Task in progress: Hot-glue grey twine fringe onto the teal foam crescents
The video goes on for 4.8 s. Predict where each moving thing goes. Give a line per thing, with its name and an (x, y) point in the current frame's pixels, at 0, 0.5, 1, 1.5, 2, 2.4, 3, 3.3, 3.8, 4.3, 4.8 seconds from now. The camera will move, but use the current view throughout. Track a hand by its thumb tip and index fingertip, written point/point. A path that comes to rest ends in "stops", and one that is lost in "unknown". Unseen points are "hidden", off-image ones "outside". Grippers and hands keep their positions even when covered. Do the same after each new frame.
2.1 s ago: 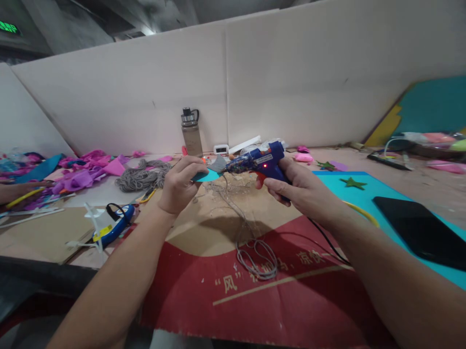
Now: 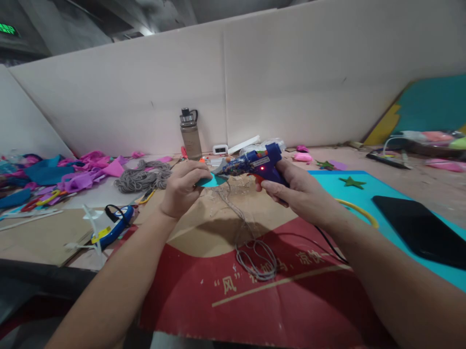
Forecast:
blue hot glue gun: (262, 162) (262, 162) (260, 163) (262, 163) (275, 165) (265, 193) (273, 201) stops
teal foam crescent partly wrapped in twine: (213, 180) (217, 181) (218, 183) (211, 171) (215, 170) (225, 175) (236, 184) (237, 185) (239, 188) (241, 189) (240, 196)
left hand: (206, 177)/(212, 180) (207, 178)/(213, 182) (210, 180)/(214, 183) (203, 173)/(204, 176) (213, 172)/(209, 171) (228, 179)/(219, 178) (236, 189)/(231, 189) (237, 191)/(232, 191) (240, 195)/(230, 195) (242, 196)/(233, 195) (242, 199)/(242, 198)
right hand: (260, 180)/(260, 176) (260, 180)/(255, 172) (259, 181)/(251, 168) (261, 180)/(255, 171) (267, 169)/(269, 169) (261, 172)/(267, 180) (255, 175)/(255, 180) (256, 173)/(259, 178) (252, 179)/(253, 181) (252, 178)/(253, 181) (246, 190)/(248, 192)

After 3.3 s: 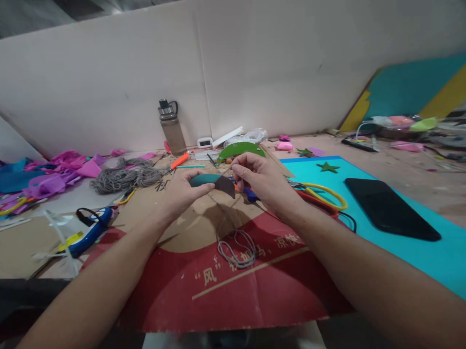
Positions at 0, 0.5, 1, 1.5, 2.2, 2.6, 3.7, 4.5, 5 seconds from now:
teal foam crescent partly wrapped in twine: (215, 179) (218, 182) (218, 183) (217, 190) (216, 169) (222, 166) stops
left hand: (215, 185)/(211, 185) (218, 189)/(209, 190) (219, 190)/(212, 189) (218, 192)/(219, 191) (213, 178)/(206, 161) (224, 186)/(224, 188) (225, 185)/(221, 184) (218, 180)/(218, 178) (216, 179)/(217, 175)
right hand: (231, 165)/(235, 170) (228, 171)/(229, 174) (227, 170)/(230, 174) (222, 183)/(226, 185) (221, 182)/(231, 183) (225, 176)/(233, 180) (228, 175)/(238, 179) (228, 172)/(233, 176) (229, 169)/(236, 176)

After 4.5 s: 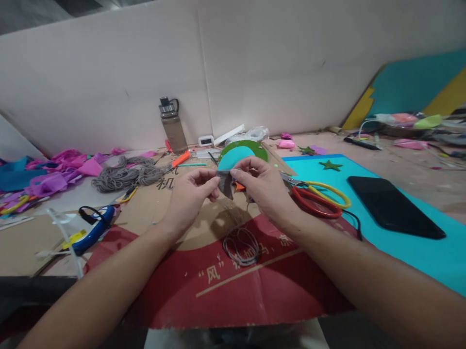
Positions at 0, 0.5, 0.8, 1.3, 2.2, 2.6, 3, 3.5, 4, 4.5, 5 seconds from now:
teal foam crescent partly wrapped in twine: (228, 164) (227, 164) (226, 163) (226, 163) (226, 163) (225, 164) (228, 168) (216, 171) (174, 163) (196, 169) (208, 177)
loose length of grey twine: (242, 245) (242, 245) (241, 245) (241, 245) (241, 246) (241, 245) (241, 246) (242, 246) (246, 240) (246, 234) (246, 235)
left hand: (221, 178)/(220, 176) (219, 177)/(220, 173) (219, 177)/(218, 172) (220, 176)/(218, 171) (221, 175)/(218, 175) (218, 173)/(214, 179) (217, 175)/(212, 163) (215, 175)/(212, 174) (178, 157)/(172, 158) (204, 168)/(201, 168) (215, 178)/(211, 181)
right hand: (231, 170)/(236, 174) (232, 167)/(238, 173) (231, 168)/(238, 174) (232, 168)/(239, 173) (234, 164)/(238, 173) (230, 166)/(238, 173) (234, 168)/(249, 172) (220, 183)/(225, 187) (219, 191)/(220, 200) (235, 159)/(232, 170) (231, 167)/(237, 180)

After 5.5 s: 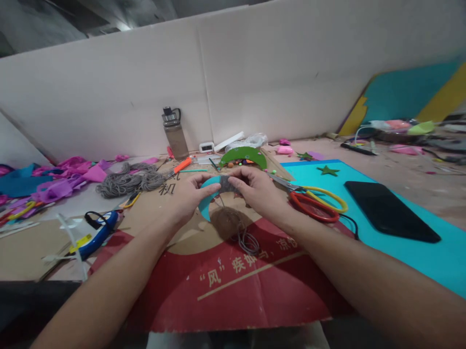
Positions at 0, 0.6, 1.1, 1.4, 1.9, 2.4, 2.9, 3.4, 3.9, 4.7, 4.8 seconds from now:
left hand: (223, 186)/(220, 183) (223, 188)/(218, 189) (223, 189)/(215, 192) (224, 190)/(216, 192) (225, 189)/(218, 190) (225, 188)/(220, 187) (225, 187)/(220, 183) (224, 185)/(223, 176) (217, 180)/(213, 171) (226, 189)/(222, 193) (226, 189)/(223, 193)
right hand: (228, 178)/(226, 183) (233, 163)/(216, 195) (230, 171)/(237, 178) (235, 166)/(237, 173) (238, 164)/(237, 171) (240, 162)/(240, 170) (223, 189)/(227, 190) (225, 194)/(228, 196) (223, 180)/(225, 194) (238, 163)/(230, 177) (229, 171)/(228, 182)

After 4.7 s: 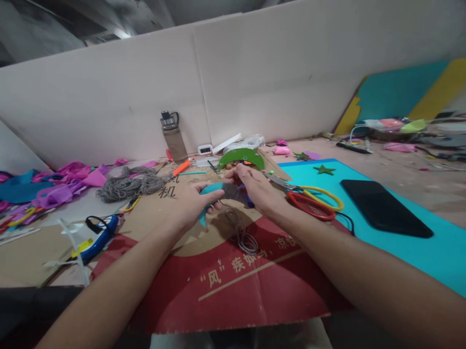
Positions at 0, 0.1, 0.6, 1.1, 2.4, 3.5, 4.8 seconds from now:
blue hot glue gun: (249, 200) (249, 200) (249, 200) (249, 200) (256, 156) (231, 169) (232, 169)
teal foam crescent partly wrapped in twine: (218, 190) (218, 189) (217, 182) (203, 175) (194, 169) (192, 173) (192, 172)
left hand: (225, 190)/(221, 195) (225, 191)/(221, 195) (220, 184)/(220, 185) (207, 176)/(204, 177) (193, 173)/(190, 174) stops
right hand: (236, 164)/(228, 178) (227, 173)/(227, 184) (243, 155)/(225, 174) (215, 197)/(216, 206) (248, 169)/(254, 160) (230, 185)/(228, 170) (230, 185)/(229, 169)

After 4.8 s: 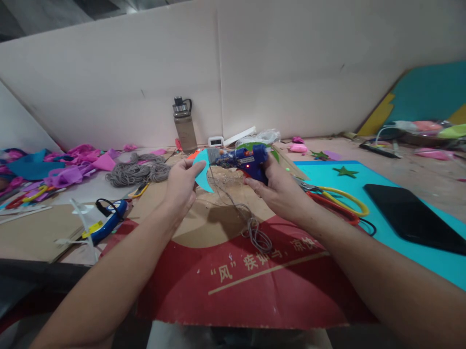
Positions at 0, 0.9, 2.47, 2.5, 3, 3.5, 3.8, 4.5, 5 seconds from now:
blue hot glue gun: (251, 160) (253, 158) (256, 156) (255, 156) (268, 147) (261, 176) (266, 175) stops
teal foam crescent partly wrapped in twine: (205, 161) (208, 161) (209, 161) (209, 161) (209, 160) (215, 159) (217, 160) (219, 166) (227, 174)
left hand: (208, 162)/(201, 163) (210, 163)/(202, 165) (211, 164)/(202, 165) (210, 164)/(202, 164) (210, 164)/(201, 167) (214, 163)/(212, 162) (217, 164)/(216, 163) (220, 168)/(215, 171) (231, 176)/(224, 176)
right hand: (247, 177)/(246, 160) (248, 176)/(247, 157) (250, 174)/(248, 156) (250, 174)/(248, 156) (258, 165)/(261, 153) (255, 171)/(270, 173) (225, 178)/(227, 172) (229, 184)/(224, 187) (245, 169)/(239, 172)

